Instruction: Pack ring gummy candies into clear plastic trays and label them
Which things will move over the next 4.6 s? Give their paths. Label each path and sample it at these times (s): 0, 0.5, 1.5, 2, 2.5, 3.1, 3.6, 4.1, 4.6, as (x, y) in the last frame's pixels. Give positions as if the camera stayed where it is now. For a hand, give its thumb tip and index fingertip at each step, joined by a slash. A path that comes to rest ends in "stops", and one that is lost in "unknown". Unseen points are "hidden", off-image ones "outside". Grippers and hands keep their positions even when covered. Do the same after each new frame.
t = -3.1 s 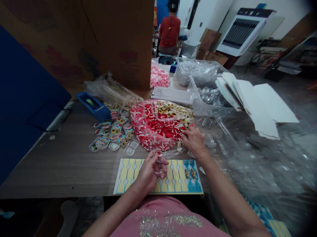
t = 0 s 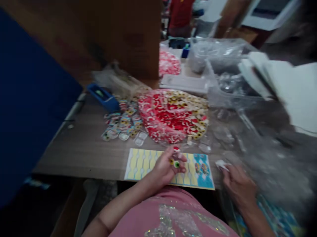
clear plastic clamshell tray with red gummy: (176, 157) (164, 155) (173, 155) (154, 145) (157, 143) (161, 144) (161, 144) (162, 147) (163, 146)
yellow eyeball gummy: (171, 162) (160, 161) (170, 160) hidden hidden hidden hidden hidden hidden
green eyeball gummy: (177, 164) (165, 163) (174, 161) (155, 152) hidden hidden hidden hidden hidden
left hand: (170, 147)/(175, 151) (164, 149)/(168, 151) (176, 148)/(174, 148) (162, 144)/(156, 136) (163, 144)/(159, 137) (166, 146)/(162, 138) (167, 146)/(163, 139) (168, 148)/(164, 141) (171, 149)/(166, 141)
right hand: (222, 168)/(220, 167) (220, 167)/(213, 158) (236, 173)/(233, 171) (167, 154)/(167, 152) (164, 147)/(163, 136) (172, 139)/(167, 139) (166, 141)/(168, 145) (165, 143)/(167, 147) (168, 145)/(168, 147)

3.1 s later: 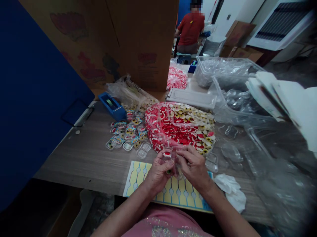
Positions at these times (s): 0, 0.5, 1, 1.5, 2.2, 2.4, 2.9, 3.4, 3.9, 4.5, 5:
clear plastic clamshell tray with red gummy: (168, 159) (169, 160) (169, 163) (170, 162) (174, 164) (174, 164) (176, 167) (169, 164) (166, 166) (160, 169) (166, 166)
green eyeball gummy: hidden hidden hidden hidden hidden hidden hidden (170, 172) (168, 175) (162, 177) (168, 174)
left hand: (175, 162)/(170, 152) (176, 163)/(171, 154) (176, 165)/(171, 156) (179, 166)/(174, 156) (182, 170)/(177, 158) (180, 167)/(178, 159) (184, 174)/(180, 162) (177, 163)/(173, 155) (172, 166)/(169, 159) (164, 164)/(167, 158) (163, 151)/(172, 155)
right hand: (180, 155)/(175, 154) (175, 156)/(176, 161) (173, 159)/(175, 163) (176, 161)/(176, 164) (181, 164)/(182, 167) (185, 165)/(186, 168) (190, 169)/(191, 171) (195, 158)/(194, 160) (230, 208)/(222, 199) (184, 184)/(179, 175) (204, 173)/(200, 173)

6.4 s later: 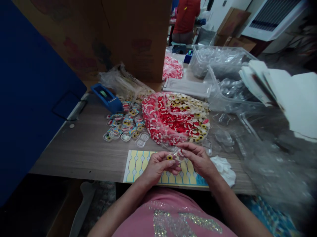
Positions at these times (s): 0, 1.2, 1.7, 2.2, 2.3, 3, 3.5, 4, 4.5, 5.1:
clear plastic clamshell tray with red gummy: (174, 156) (168, 157) (187, 167) (198, 171) (199, 171) (191, 158) (189, 160) (184, 158) (182, 156) (185, 156)
blue printed sticker label: (197, 168) (197, 168) (197, 168) (201, 168) (202, 168) (204, 167) (194, 163) (189, 162) (185, 160) (186, 160)
left hand: (176, 162)/(176, 160) (171, 153)/(169, 153) (191, 168)/(189, 170) (200, 173)/(203, 177) (201, 173)/(204, 177) (195, 157)/(192, 158) (186, 168)/(193, 162) (182, 167)/(190, 160) (187, 160)/(186, 158) (190, 159)/(184, 156)
right hand: (181, 152)/(179, 147) (213, 143)/(209, 146) (198, 155)/(197, 156) (203, 161)/(200, 162) (205, 163)/(202, 162) (211, 171)/(211, 173) (196, 163)/(198, 166) (191, 160)/(193, 163) (188, 160)/(189, 157) (193, 160)/(199, 151)

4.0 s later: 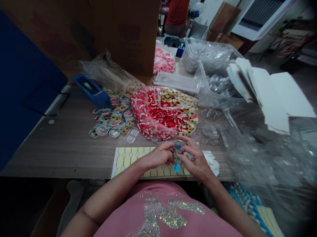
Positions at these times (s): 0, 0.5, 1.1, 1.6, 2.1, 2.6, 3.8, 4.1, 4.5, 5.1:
clear plastic clamshell tray with red gummy: (173, 152) (171, 150) (173, 150) (171, 154) (167, 152) (166, 152) (158, 143) (157, 145) (155, 147) (117, 105)
blue printed sticker label: (177, 156) (174, 154) (177, 153) (176, 155) (170, 155) (172, 153) (163, 143) (161, 146) (156, 149) (130, 119)
left hand: (171, 161)/(178, 154) (175, 154)/(174, 152) (178, 153)/(172, 150) (175, 157)/(174, 156) (172, 156)/(164, 153) (172, 156)/(168, 151) (160, 147)/(157, 143) (157, 151)/(156, 143) (158, 152)/(157, 149) (120, 104)/(116, 96)
right hand: (179, 153)/(181, 157) (176, 153)/(177, 151) (181, 153)/(186, 145) (182, 154)/(177, 151) (174, 160)/(170, 160) (172, 155)/(175, 159) (170, 148)/(168, 145) (166, 147)/(161, 146) (161, 152)/(159, 156) (130, 137)/(129, 138)

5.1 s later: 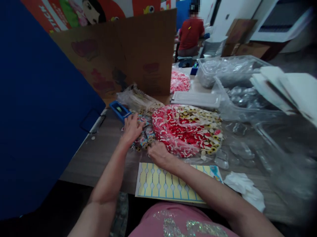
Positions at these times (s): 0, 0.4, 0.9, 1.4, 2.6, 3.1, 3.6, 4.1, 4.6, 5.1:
clear plastic clamshell tray: (150, 151) (154, 158) (189, 167) (182, 166) (184, 170) (181, 173) (188, 169) (183, 166) (180, 163) (178, 164)
blue printed sticker label: (152, 135) (141, 123) stops
red and white gummy: hidden hidden hidden hidden (189, 168) (183, 167) (187, 164) (181, 161) (181, 158) (179, 160)
yellow eyeball gummy: hidden hidden hidden hidden hidden hidden hidden (202, 148) (175, 167) (175, 169)
left hand: (143, 122)/(140, 116) (154, 151)/(157, 146) (188, 160)/(192, 155) (181, 158)/(184, 153) (186, 161)/(192, 158) (182, 161)/(188, 158) (184, 162)/(188, 156) (179, 155)/(184, 152) (176, 152)/(179, 146) (178, 156)/(180, 149)
right hand: (151, 151)/(150, 152) (155, 164)/(155, 166) (192, 169)/(195, 175) (192, 150)/(189, 152) (188, 160)/(187, 163) (188, 170)/(183, 171) (201, 154)/(198, 154) (207, 151)/(204, 150) (183, 175)/(175, 171) (182, 172)/(176, 171)

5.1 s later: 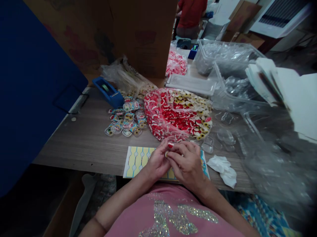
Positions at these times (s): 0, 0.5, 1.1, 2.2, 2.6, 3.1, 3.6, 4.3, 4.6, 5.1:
clear plastic clamshell tray: (170, 149) (172, 151) (163, 153) (149, 148) (153, 147) (161, 145) (168, 146) (173, 147) (174, 151) (178, 159)
red and white gummy: (170, 145) (172, 147) (163, 148) (149, 144) (153, 143) (160, 141) (168, 143) (172, 146) (174, 153) (182, 159)
yellow eyeball gummy: (166, 154) (168, 155) (160, 157) (146, 153) (150, 151) (159, 150) (167, 151) hidden hidden hidden
yellow eyeball gummy: hidden (173, 158) (165, 159) (152, 154) (156, 153) (164, 150) hidden hidden hidden hidden
left hand: (170, 141)/(173, 135) (171, 141)/(173, 135) (164, 144)/(165, 139) (146, 141)/(151, 135) (150, 140)/(155, 133) (157, 136)/(162, 132) (163, 137)/(170, 135) (176, 150)/(177, 139) (178, 157)/(178, 139) (181, 159)/(182, 160)
right hand: (172, 157)/(167, 156) (178, 157)/(173, 156) (223, 162)/(222, 162) (177, 161)/(176, 164) (175, 162)/(172, 158) (185, 155)/(184, 140) (175, 150)/(171, 139) (178, 152)/(173, 139) (179, 150)/(175, 141) (184, 162)/(181, 153)

